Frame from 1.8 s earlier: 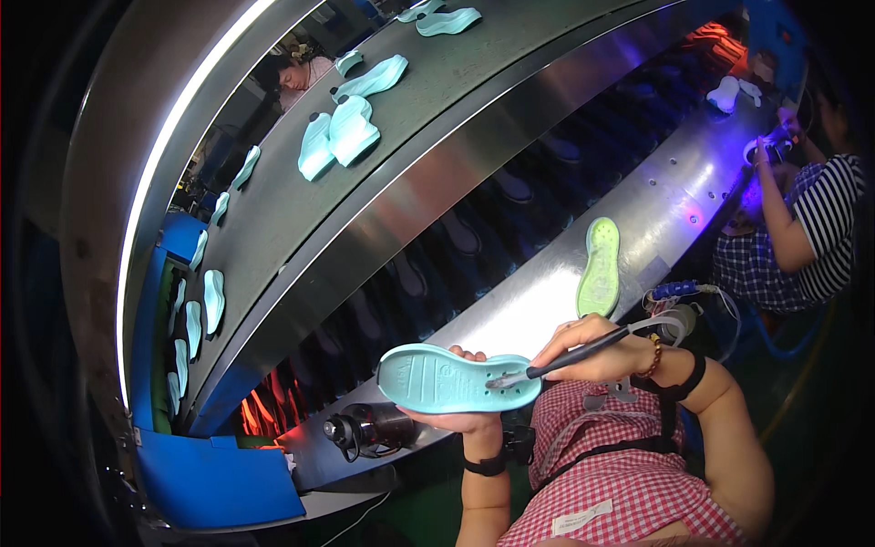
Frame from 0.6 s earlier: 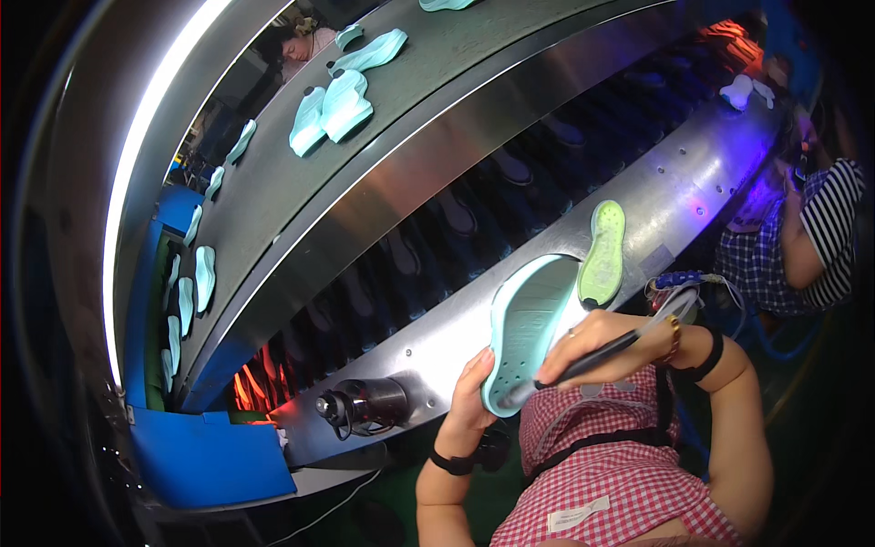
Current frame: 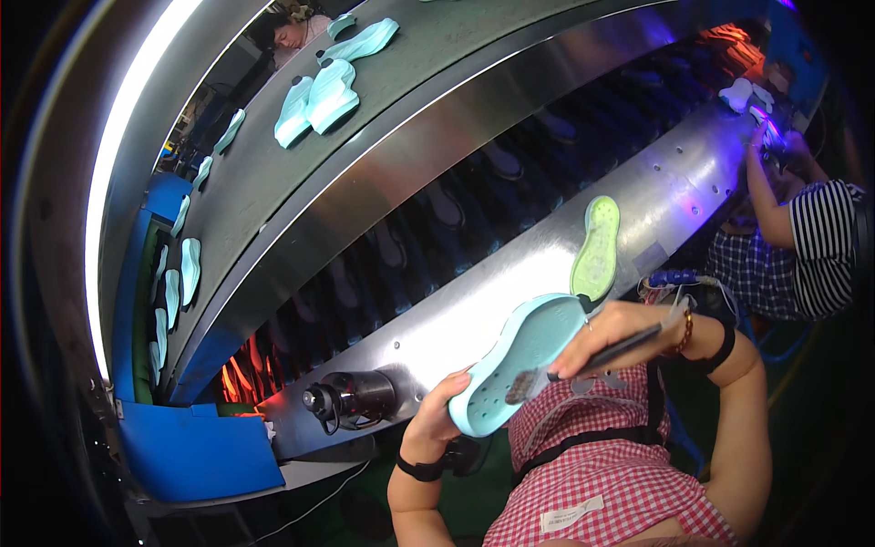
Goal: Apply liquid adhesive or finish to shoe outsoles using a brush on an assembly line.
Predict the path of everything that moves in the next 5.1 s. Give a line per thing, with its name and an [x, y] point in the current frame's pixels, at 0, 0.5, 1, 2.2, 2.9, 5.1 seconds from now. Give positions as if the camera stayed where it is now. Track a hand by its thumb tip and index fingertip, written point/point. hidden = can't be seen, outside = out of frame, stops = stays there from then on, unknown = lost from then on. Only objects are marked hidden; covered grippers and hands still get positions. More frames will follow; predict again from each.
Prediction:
black-handled glue brush: [588, 361] [611, 391] [561, 396] [565, 342] [570, 349] [592, 277]
light blue shoe outsole: [520, 362] [471, 384] [471, 358] [439, 339] [449, 318] [211, 228]
left hand: [461, 377]/[503, 363] [394, 379]/[439, 354] [411, 366]/[455, 325] [415, 368]/[445, 310] [426, 348]/[457, 306] [258, 375]/[238, 349]
right hand: [589, 379]/[566, 374] [596, 413]/[580, 400] [553, 400]/[542, 393] [559, 357]/[542, 347] [562, 377]/[544, 367] [597, 277]/[586, 272]

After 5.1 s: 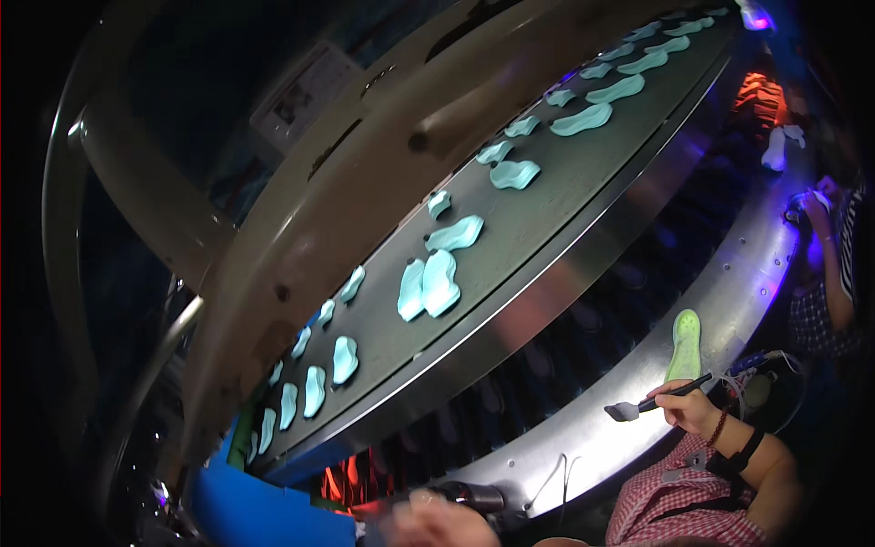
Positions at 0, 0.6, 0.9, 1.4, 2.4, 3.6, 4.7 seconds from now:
black-handled glue brush: [659, 399] [662, 406] [663, 402] [669, 397] [683, 366] [693, 363] [663, 411]
light blue shoe outsole: [412, 290] [412, 290] [412, 290] [412, 290] [432, 271] hidden [640, 407]
left hand: [394, 463]/[385, 445] [470, 411]/[469, 400] [498, 401]/[501, 391] [536, 400]/[540, 392] [445, 276]/[424, 287] [577, 279]/[576, 271] [599, 415]/[628, 391]
right hand: [663, 399]/[655, 396] [664, 404]/[655, 402] [665, 401]/[656, 399] [669, 396]/[660, 394] [685, 361]/[680, 359] [690, 364]/[681, 359] [656, 421]/[649, 411]

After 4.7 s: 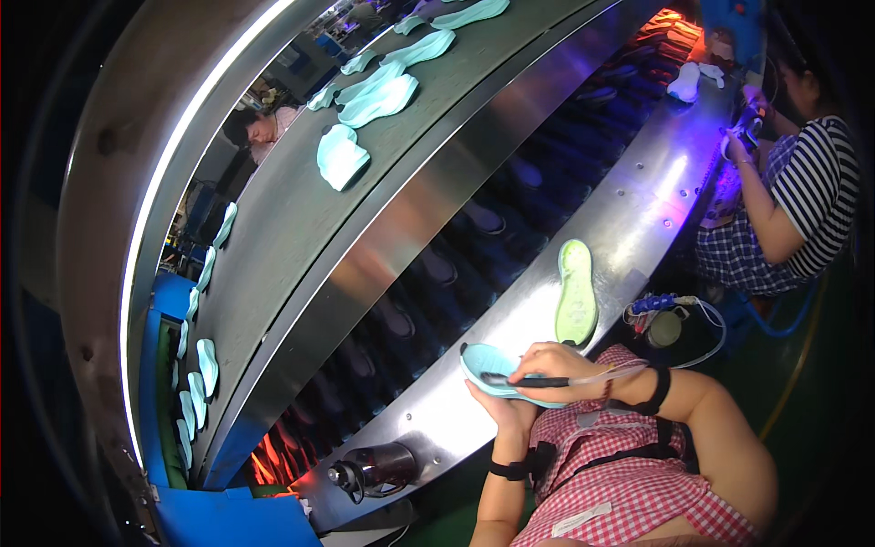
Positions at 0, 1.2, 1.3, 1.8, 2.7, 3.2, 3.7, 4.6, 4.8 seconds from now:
black-handled glue brush: [536, 382] [555, 350] [553, 346] [550, 356] [580, 403] [575, 394] [577, 397] [595, 377] [609, 399]
light blue shoe outsole: [509, 375] [519, 361] [525, 355] [547, 370] [465, 394] [459, 391] [477, 358] [528, 390] [501, 389]
left hand: [464, 382]/[496, 351] [537, 270]/[571, 242] [542, 260]/[578, 232] [539, 276]/[579, 237] [408, 425]/[435, 370] [394, 427]/[427, 365] [451, 397]/[488, 361] [482, 410]/[518, 398] [437, 419]/[485, 396]
right hand: [528, 393]/[519, 381] [535, 368]/[525, 361] [541, 361]/[531, 353] [529, 382]/[519, 373] [570, 420]/[551, 414] [568, 409]/[551, 404] [564, 414]/[549, 407] [594, 397]/[572, 395] [603, 418]/[583, 415]

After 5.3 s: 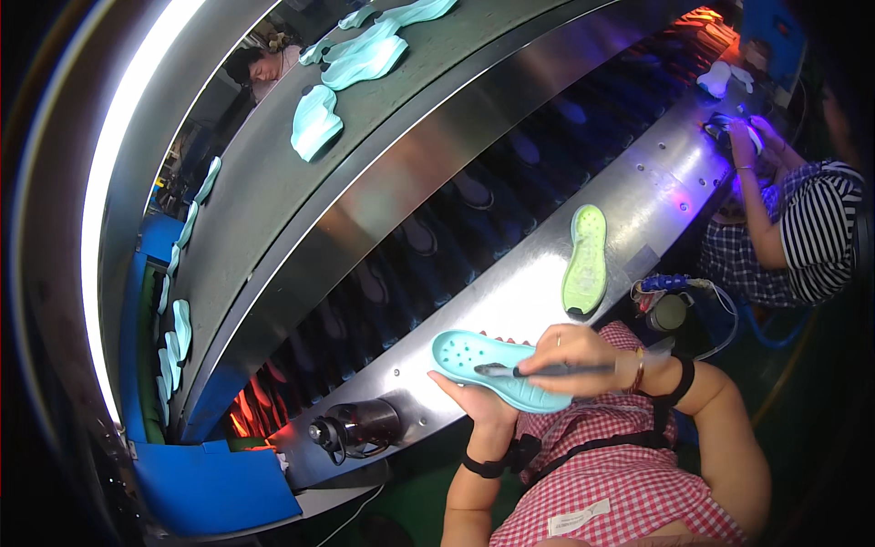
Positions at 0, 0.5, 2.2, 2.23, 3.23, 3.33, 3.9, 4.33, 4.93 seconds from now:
black-handled glue brush: [544, 371] [572, 405] [557, 370] [556, 374] [587, 385] [603, 387] [613, 365] [567, 334] [558, 367]
light blue shoe outsole: [499, 371] [467, 377] [444, 339] [443, 337] [541, 360] [537, 367] [515, 372] [513, 343] [480, 343]
left hand: [427, 372]/[475, 333] [394, 390]/[450, 342] [417, 379]/[441, 328] [417, 378]/[441, 327] [502, 362]/[527, 354] [502, 364]/[526, 359] [482, 378]/[505, 367] [480, 359]/[510, 342] [459, 361]/[480, 338]
right hand: [541, 382]/[530, 371] [551, 420]/[534, 409] [541, 398]/[525, 382] [539, 391]/[523, 374] [592, 397]/[562, 399] [602, 400]/[574, 402] [613, 379]/[582, 377] [556, 348]/[543, 341] [544, 378]/[527, 369]

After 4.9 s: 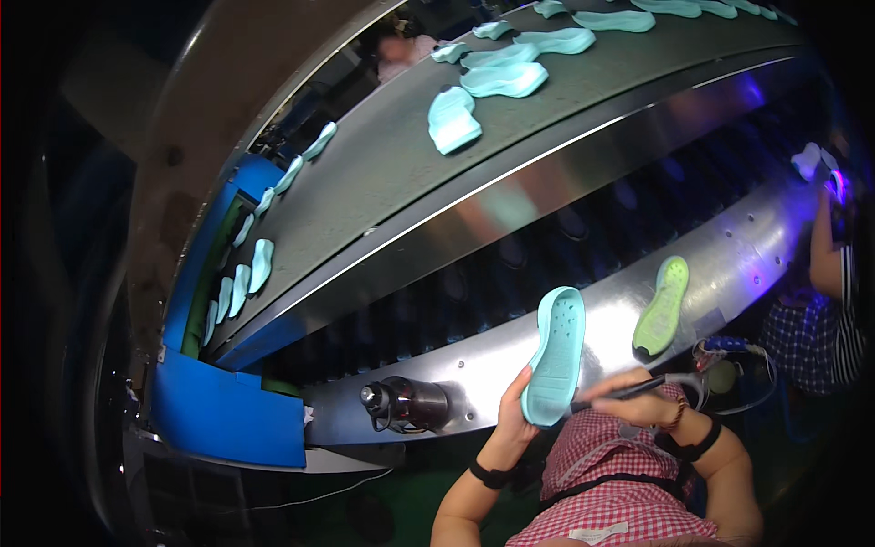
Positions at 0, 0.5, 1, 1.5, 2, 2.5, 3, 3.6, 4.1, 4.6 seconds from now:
black-handled glue brush: [615, 395] [637, 350] [663, 351] [654, 337] [608, 343] [611, 358] [614, 414] [616, 387] [613, 414] [641, 391]
light blue shoe outsole: [554, 356] [297, 227] stops
light blue shoe outsole: [453, 120] [453, 120] [472, 123] [469, 391] [582, 385] [568, 389] [529, 382] [512, 378] [561, 357] [581, 398]
left hand: [529, 366]/[553, 352] [285, 262]/[315, 243] [470, 164]/[452, 165] [414, 392]/[493, 376] [536, 367]/[581, 346] [515, 372]/[564, 350] [477, 383]/[527, 348] [449, 388]/[500, 339] [524, 370]/[558, 360] [541, 390]/[572, 390]
right hand: [599, 402]/[589, 389] [641, 352]/[632, 341] [660, 357]/[658, 343] [656, 338]/[651, 328] [591, 356]/[587, 343] [597, 374]/[590, 358] [599, 432]/[584, 419] [605, 405]/[594, 391] [600, 433]/[587, 419] [631, 412]/[612, 404]

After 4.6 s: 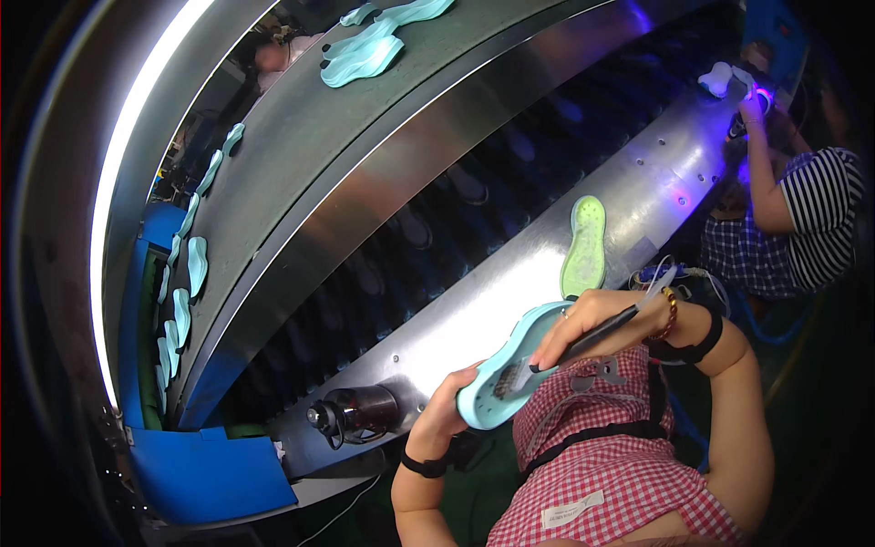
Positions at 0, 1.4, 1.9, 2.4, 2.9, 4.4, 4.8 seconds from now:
black-handled glue brush: [574, 345] [556, 401] [563, 383] [553, 368] [544, 370] [551, 339] [542, 330]
light blue shoe outsole: [517, 364] [454, 369] [436, 369] [448, 335] [435, 323] [506, 338] [500, 333]
left hand: [469, 367]/[505, 357] [400, 380]/[436, 330] [374, 388]/[411, 330] [419, 376]/[442, 331] [407, 364]/[436, 320] [475, 353]/[507, 336] [476, 348]/[502, 331]
right hand: [570, 368]/[546, 365] [545, 423]/[528, 414] [554, 405]/[536, 397] [534, 388]/[517, 377] [534, 399]/[513, 389] [541, 354]/[530, 348] [528, 333]/[522, 317]

